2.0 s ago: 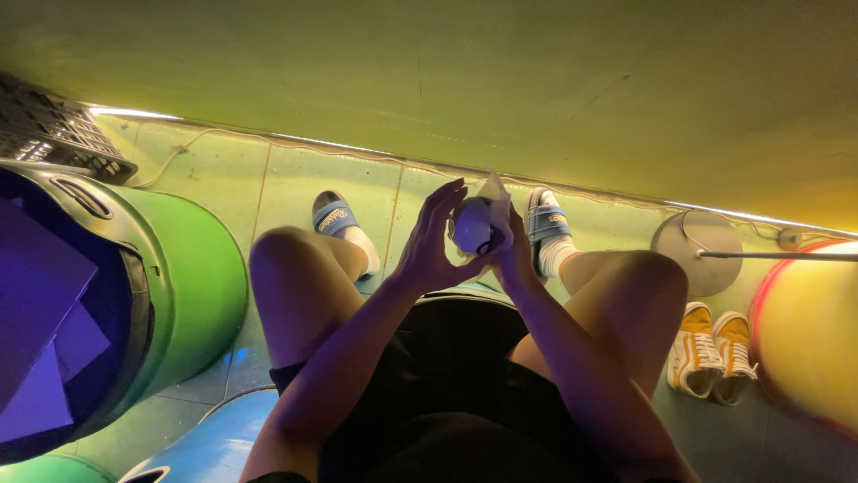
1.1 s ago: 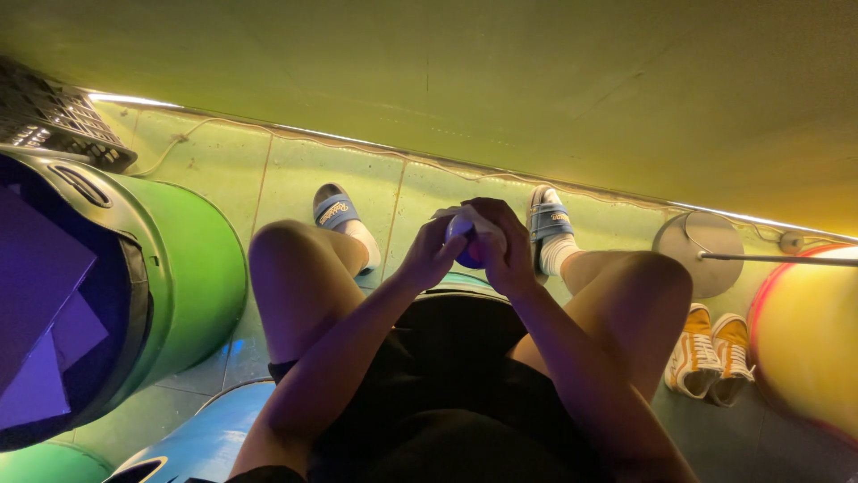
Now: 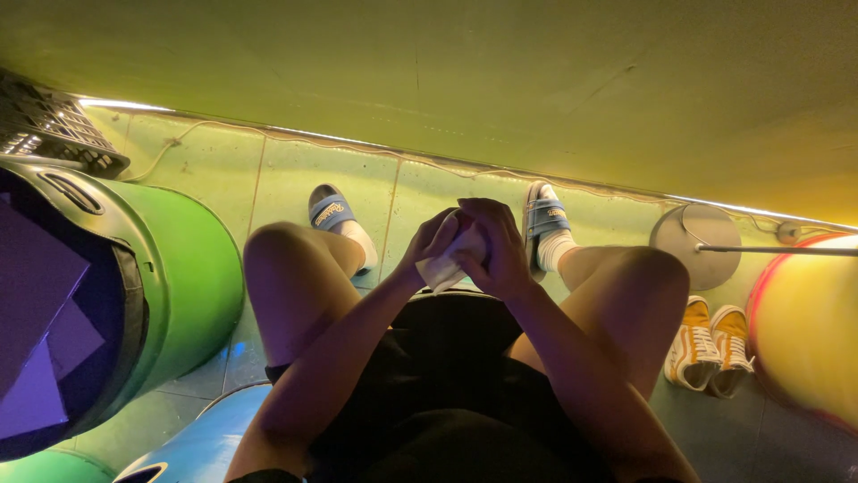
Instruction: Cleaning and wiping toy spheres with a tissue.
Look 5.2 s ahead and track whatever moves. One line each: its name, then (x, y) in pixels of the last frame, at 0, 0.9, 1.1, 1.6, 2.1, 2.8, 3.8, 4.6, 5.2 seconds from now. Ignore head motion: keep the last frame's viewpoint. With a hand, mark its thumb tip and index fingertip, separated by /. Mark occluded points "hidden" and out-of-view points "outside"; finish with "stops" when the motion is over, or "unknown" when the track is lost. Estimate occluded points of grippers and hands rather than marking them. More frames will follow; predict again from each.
purple and white toy ball: (464, 239) (464, 220) (466, 239) (471, 226) (468, 240) (482, 225) stops
white tissue: (449, 262) (480, 229) (471, 247) (505, 199) (471, 239) (503, 222) (500, 228) (504, 229) (515, 205)
left hand: (451, 218)/(472, 216) (460, 225)/(461, 190) (450, 219)/(471, 203) (486, 266)/(443, 171) (462, 226)/(473, 214) (481, 248)/(477, 201) (468, 235)/(475, 237) (477, 232)/(482, 246) (475, 230)/(483, 238)
right hand: (455, 249)/(467, 204) (476, 221)/(483, 186) (457, 257)/(464, 216) (506, 205)/(482, 183) (467, 245)/(468, 202) (522, 191)/(497, 194) (509, 218)/(508, 198) (543, 215)/(516, 189) (507, 205)/(542, 197)

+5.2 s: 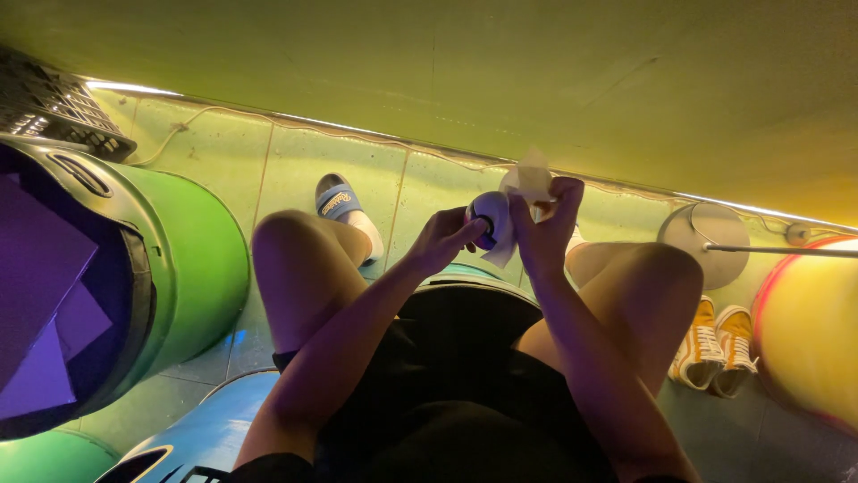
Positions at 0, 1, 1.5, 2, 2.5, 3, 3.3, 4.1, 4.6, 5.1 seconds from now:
purple and white toy ball: (489, 221) (478, 219) (490, 214) (485, 220) (475, 217) (476, 210) (471, 229) (493, 215) (490, 217) (476, 202)
white tissue: (520, 199) (494, 215) (518, 224) (516, 213) (491, 209) (487, 203) (472, 230) (510, 230) (514, 213) (496, 214)
left hand: (479, 223)/(488, 232) (475, 230)/(480, 205) (493, 251)/(488, 188) (495, 257)/(475, 183) (478, 246)/(472, 188) (476, 228)/(473, 186) (450, 209)/(470, 230) (482, 244)/(483, 188) (489, 251)/(484, 179) (477, 220)/(469, 169)
right hand: (512, 198)/(548, 191) (482, 221)/(477, 194) (524, 189)/(499, 185) (515, 186)/(509, 180) (468, 227)/(508, 165) (473, 221)/(496, 173) (451, 253)/(461, 204) (535, 190)/(494, 186) (545, 205)/(511, 187) (519, 215)/(504, 168)

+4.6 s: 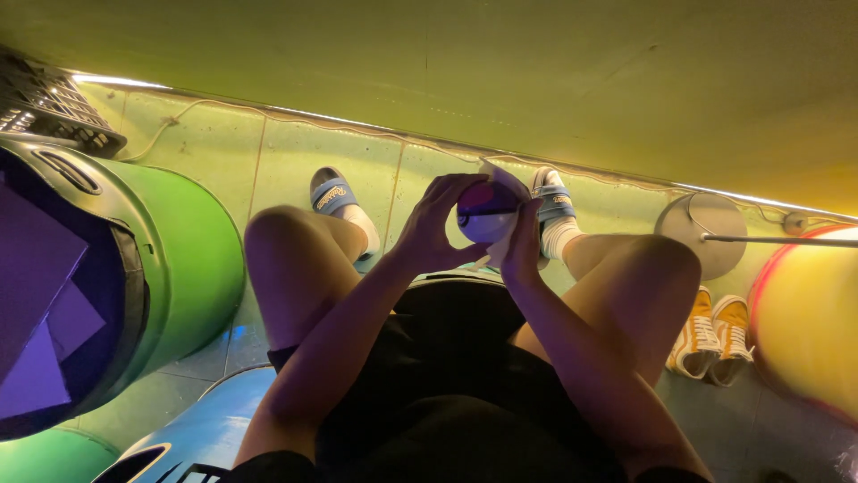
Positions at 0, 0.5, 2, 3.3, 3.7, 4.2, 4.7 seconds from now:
purple and white toy ball: (487, 212) (473, 197) (488, 214) (481, 196) (486, 210) (484, 204) (489, 209)
white tissue: (511, 208) (493, 209) (503, 221) (495, 215) (502, 215) stops
left hand: (486, 246)/(481, 173) (474, 214)/(465, 163) (496, 246)/(477, 179) (487, 233)/(475, 168) (489, 239)/(477, 196) (492, 233)/(475, 174) (489, 239)/(488, 175)
right hand: (542, 199)/(508, 182) (516, 209)/(501, 163) (529, 184)/(500, 179) (524, 185)/(506, 167) (525, 189)/(497, 176) (525, 186)/(503, 179) (525, 181)/(502, 175)

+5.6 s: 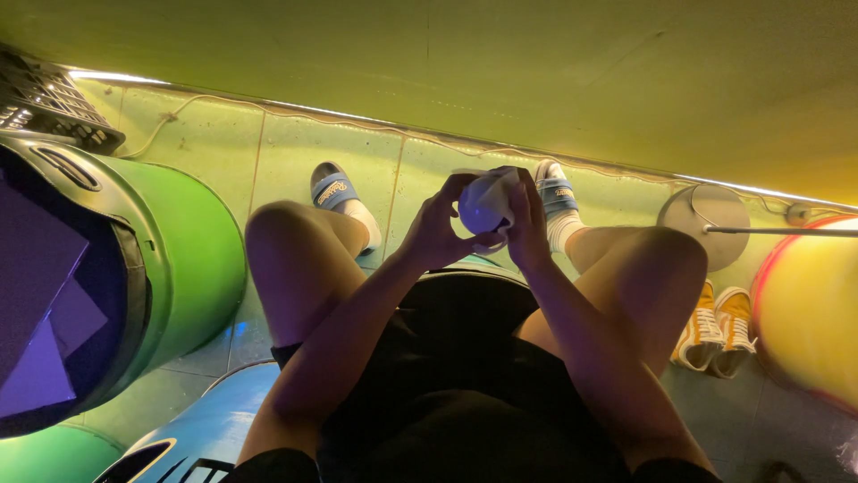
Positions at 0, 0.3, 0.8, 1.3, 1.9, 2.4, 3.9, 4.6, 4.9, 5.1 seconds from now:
purple and white toy ball: (485, 205) (475, 224) (499, 203) (498, 200) (490, 196) (489, 200) (492, 200) (475, 208) (472, 222) (484, 211)
white tissue: (500, 201) (474, 224) (520, 184) (522, 199) (530, 181) (507, 193) (512, 180) (491, 210) (483, 222) (504, 216)
left hand: (497, 241)/(479, 179) (472, 233)/(464, 202) (497, 240)/(478, 175) (499, 237)/(477, 175) (491, 231)/(470, 171) (491, 233)/(470, 174) (492, 239)/(470, 174) (456, 205)/(471, 202) (450, 205)/(473, 219) (487, 232)/(471, 200)
right hand: (524, 180)/(500, 179) (467, 240)/(478, 194) (541, 173)/(538, 161) (541, 173)/(544, 175) (521, 182)/(558, 166) (507, 181)/(527, 188) (530, 168)/(514, 145) (491, 201)/(486, 166) (462, 235)/(462, 201) (492, 202)/(484, 185)

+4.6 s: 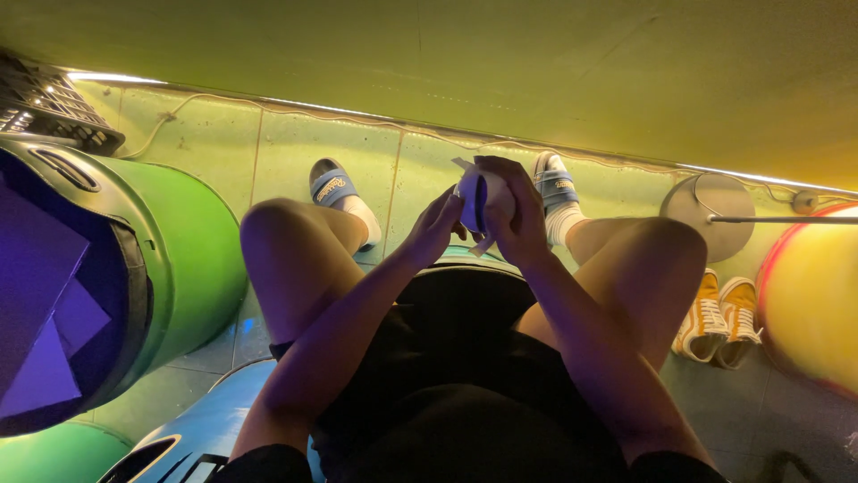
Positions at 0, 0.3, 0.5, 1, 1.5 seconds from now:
purple and white toy ball: (479, 203) (476, 217) (487, 206) (500, 200) (483, 215)
white tissue: (495, 204) (486, 216) (508, 210) (509, 236) (481, 248)
left hand: (459, 200)/(475, 197) (454, 200)/(477, 214) (491, 227)/(475, 194) (496, 234)/(499, 175) (486, 229)/(481, 183)
right hand: (494, 195)/(489, 160) (465, 230)/(465, 195) (495, 197)/(487, 179) (555, 174)/(503, 168) (510, 215)/(499, 183)

